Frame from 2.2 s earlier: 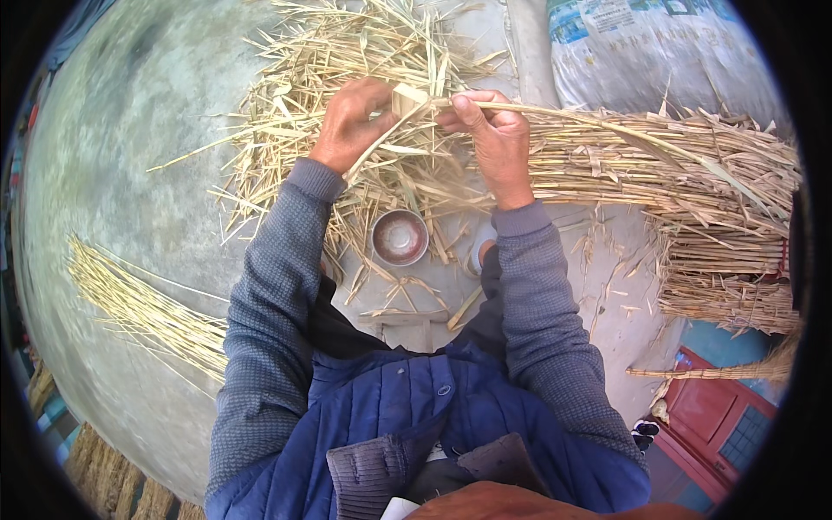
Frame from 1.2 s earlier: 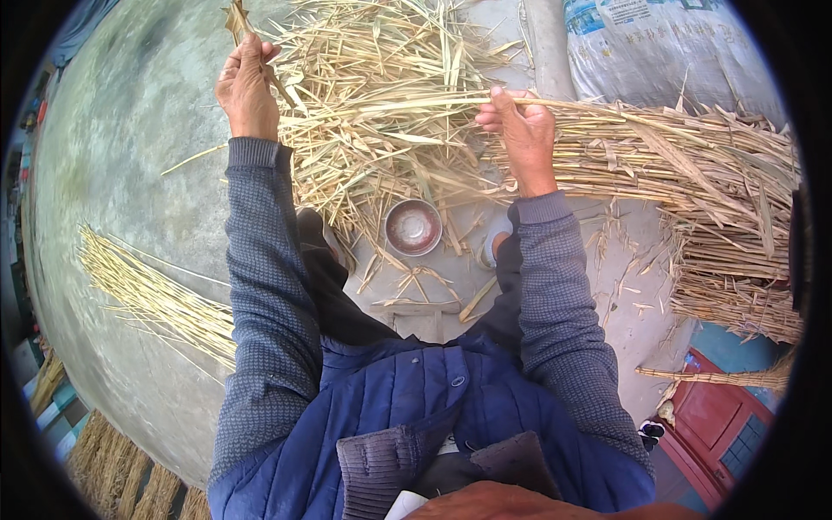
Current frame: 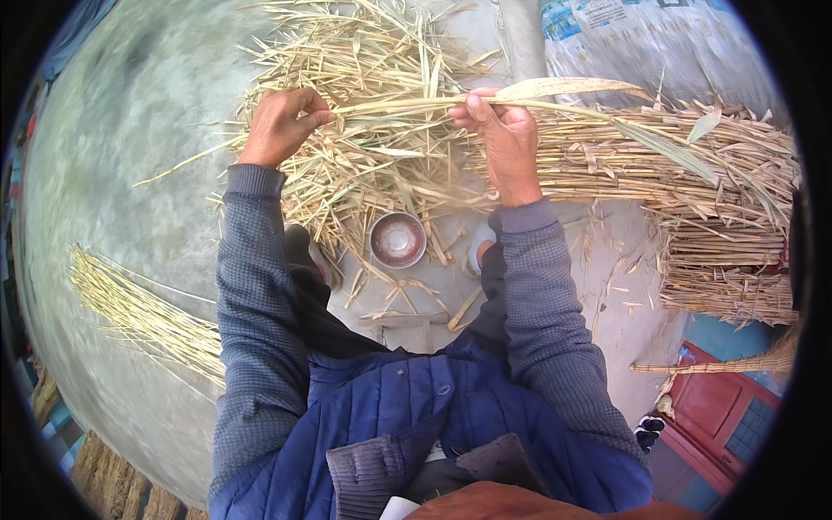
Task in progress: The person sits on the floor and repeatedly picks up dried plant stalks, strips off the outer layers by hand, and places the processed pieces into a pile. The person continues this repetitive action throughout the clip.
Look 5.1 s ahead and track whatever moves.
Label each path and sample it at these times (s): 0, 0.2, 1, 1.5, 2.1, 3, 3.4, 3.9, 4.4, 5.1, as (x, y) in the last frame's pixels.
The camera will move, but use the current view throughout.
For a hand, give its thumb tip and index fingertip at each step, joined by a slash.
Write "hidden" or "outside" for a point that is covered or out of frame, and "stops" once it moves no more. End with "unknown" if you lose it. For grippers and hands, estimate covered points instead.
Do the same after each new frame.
dried reed stalk: (449, 101) (437, 103) (420, 104) (413, 106) (415, 107) (408, 109) (394, 114) (396, 110) stops
left hand: (332, 116)/(320, 111) (331, 124)/(321, 117) (339, 108)/(333, 107) (350, 94)/(343, 87) (352, 119)/(342, 112) (356, 118)/(347, 114) (298, 99)/(283, 95) (339, 129)/(328, 123) (383, 114)/(376, 113) (391, 115)/(376, 105)
right hand: (472, 97)/(468, 95) (474, 96)/(465, 92) (473, 101)/(467, 95) (447, 97)/(446, 101) (470, 95)/(460, 93) (462, 101)/(459, 98) (455, 105)/(451, 101) (472, 93)/(466, 95) (450, 100)/(442, 103) (470, 94)/(461, 95)

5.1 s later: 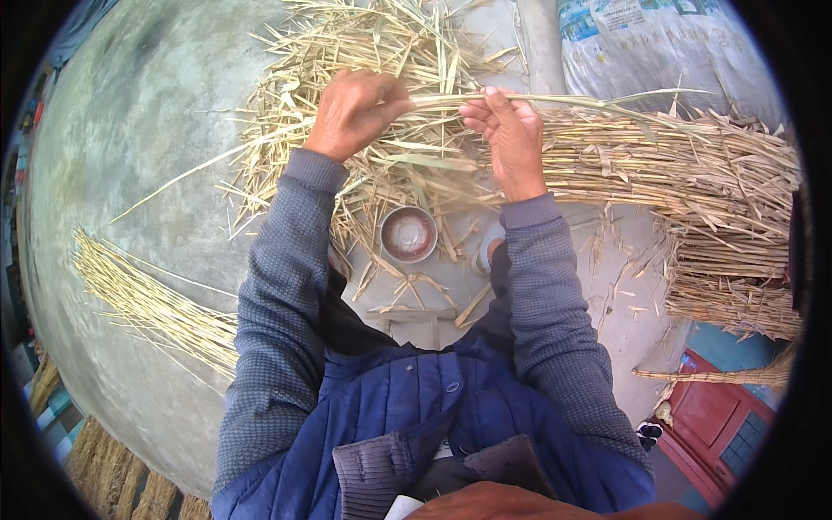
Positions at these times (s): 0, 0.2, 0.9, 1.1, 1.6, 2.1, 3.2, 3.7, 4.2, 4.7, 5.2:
dried reed stalk: (416, 100) (397, 98) (399, 106) (400, 108) (392, 113) (383, 104) (385, 102) (379, 116) (372, 114) (359, 107) (363, 113)
left hand: (410, 109)/(396, 97) (376, 103)/(365, 98) (422, 114)/(410, 101) (420, 114)/(409, 106) (322, 69)/(306, 62) (375, 111)/(362, 102) (416, 104)/(406, 96) (425, 120)/(413, 114) (344, 80)/(322, 67) (376, 107)/(364, 106) (377, 68)/(372, 65)
right hand: (491, 91)/(482, 92) (504, 91)/(493, 92) (476, 98)/(471, 90) (478, 102)/(470, 91) (475, 110)/(470, 101) (483, 95)/(478, 94) (470, 97)/(466, 95) (479, 99)/(475, 98) (481, 101)/(481, 101) (489, 96)/(485, 93) (473, 99)/(466, 99)

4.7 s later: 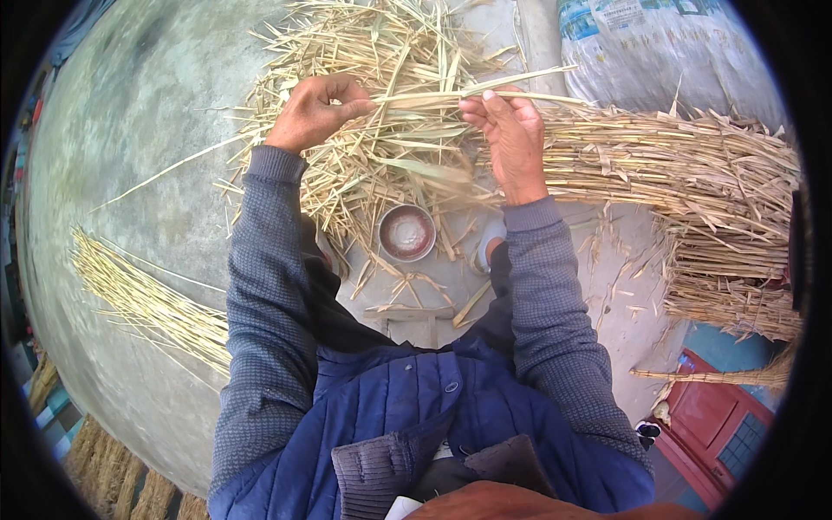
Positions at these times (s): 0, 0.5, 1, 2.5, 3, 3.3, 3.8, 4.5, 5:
dried reed stalk: (358, 104) (361, 111) (336, 116) (320, 130) (250, 177) (191, 258) (196, 383) hidden hidden
left hand: (375, 105)/(363, 104) (375, 65)/(371, 62) (398, 109)/(383, 104) (395, 115)/(384, 116) (373, 164)/(362, 156) (276, 250)/(262, 246) (229, 403)/(215, 389) (392, 152)/(382, 143) (415, 193)/(410, 177)
right hand: (488, 94)/(484, 91) (472, 97)/(466, 97) (471, 93)/(463, 98) (455, 104)/(452, 103) (467, 92)/(465, 87) (480, 78)/(477, 80) (489, 104)/(495, 100) (595, 141)/(603, 134) (603, 134)/(613, 132)

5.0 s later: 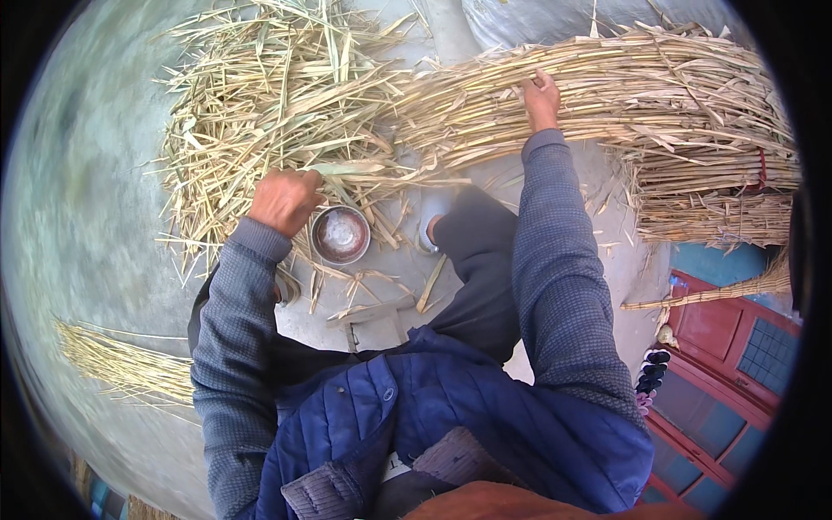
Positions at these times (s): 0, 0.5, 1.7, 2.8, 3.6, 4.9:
dried reed stalk: (546, 82) (566, 60) (471, 11) (429, 42) (399, 64) (400, 53)
left hand: (319, 200)/(310, 185) (299, 188)/(284, 174) (105, 174)/(117, 170) (235, 174)/(221, 169) (291, 142)/(288, 137) (225, 177)/(215, 169)
right hand: (521, 77)/(534, 72) (538, 54)/(556, 54) (445, 1)/(448, 11) (418, 36)/(421, 37) (369, 69)/(369, 70) (383, 52)/(380, 50)

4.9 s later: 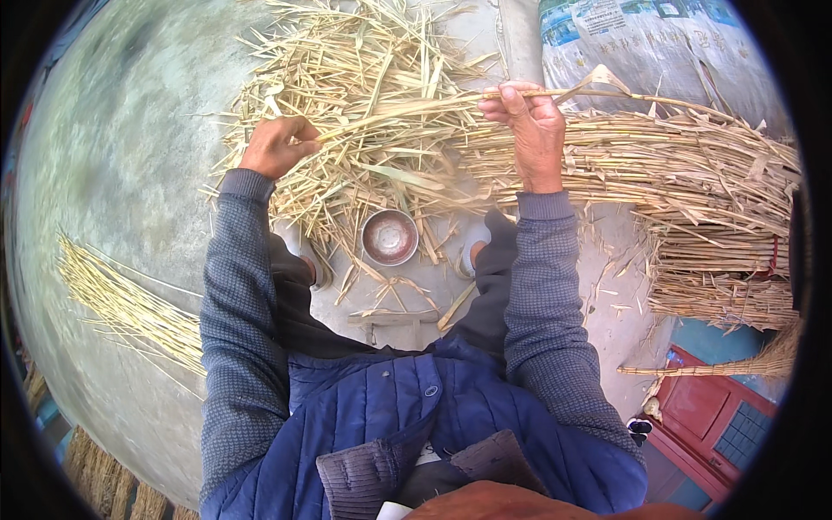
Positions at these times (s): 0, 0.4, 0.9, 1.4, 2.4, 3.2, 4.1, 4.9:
dried reed stalk: (520, 95) (499, 88) (485, 92) (475, 93) (483, 96) (472, 98) (472, 95) (456, 98)
left hand: (319, 147)/(309, 137) (368, 122)/(361, 108) (260, 80)/(256, 77) (332, 133)/(322, 131) (339, 102)/(323, 85) (392, 116)/(388, 112) (407, 117)/(401, 104) (395, 99)/(392, 101)
right hand: (508, 89)/(501, 86) (465, 81)/(462, 89) (462, 82)/(456, 93) (471, 78)/(466, 87) (461, 87)/(455, 97) (452, 94)/(442, 98) (470, 91)/(461, 90) (468, 94)/(461, 91)

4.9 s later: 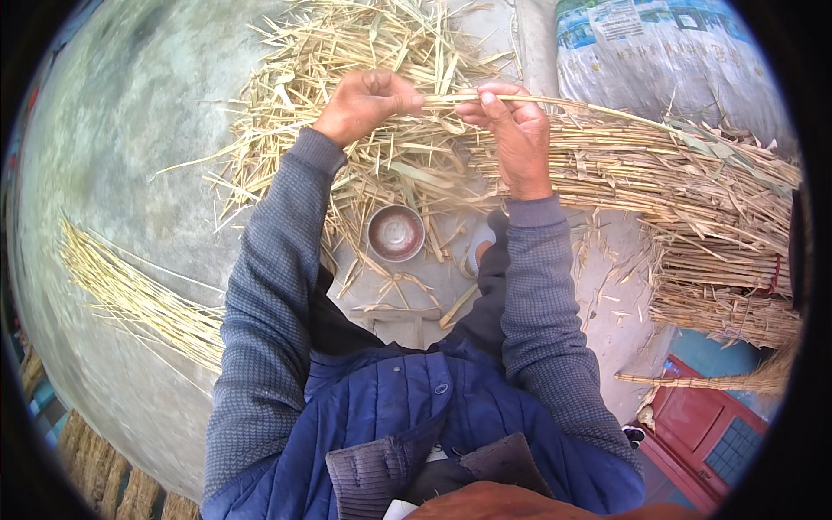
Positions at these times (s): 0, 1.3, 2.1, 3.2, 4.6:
dried reed stalk: (474, 97) (473, 93) (473, 100) (459, 98) (444, 97)
left hand: (411, 94)/(408, 96) (430, 101)/(419, 94) (372, 77)/(367, 75) (412, 113)/(399, 102) (400, 116)/(386, 107)
right hand: (487, 94)/(480, 91) (467, 100)/(466, 90) (483, 96)/(480, 92) stops

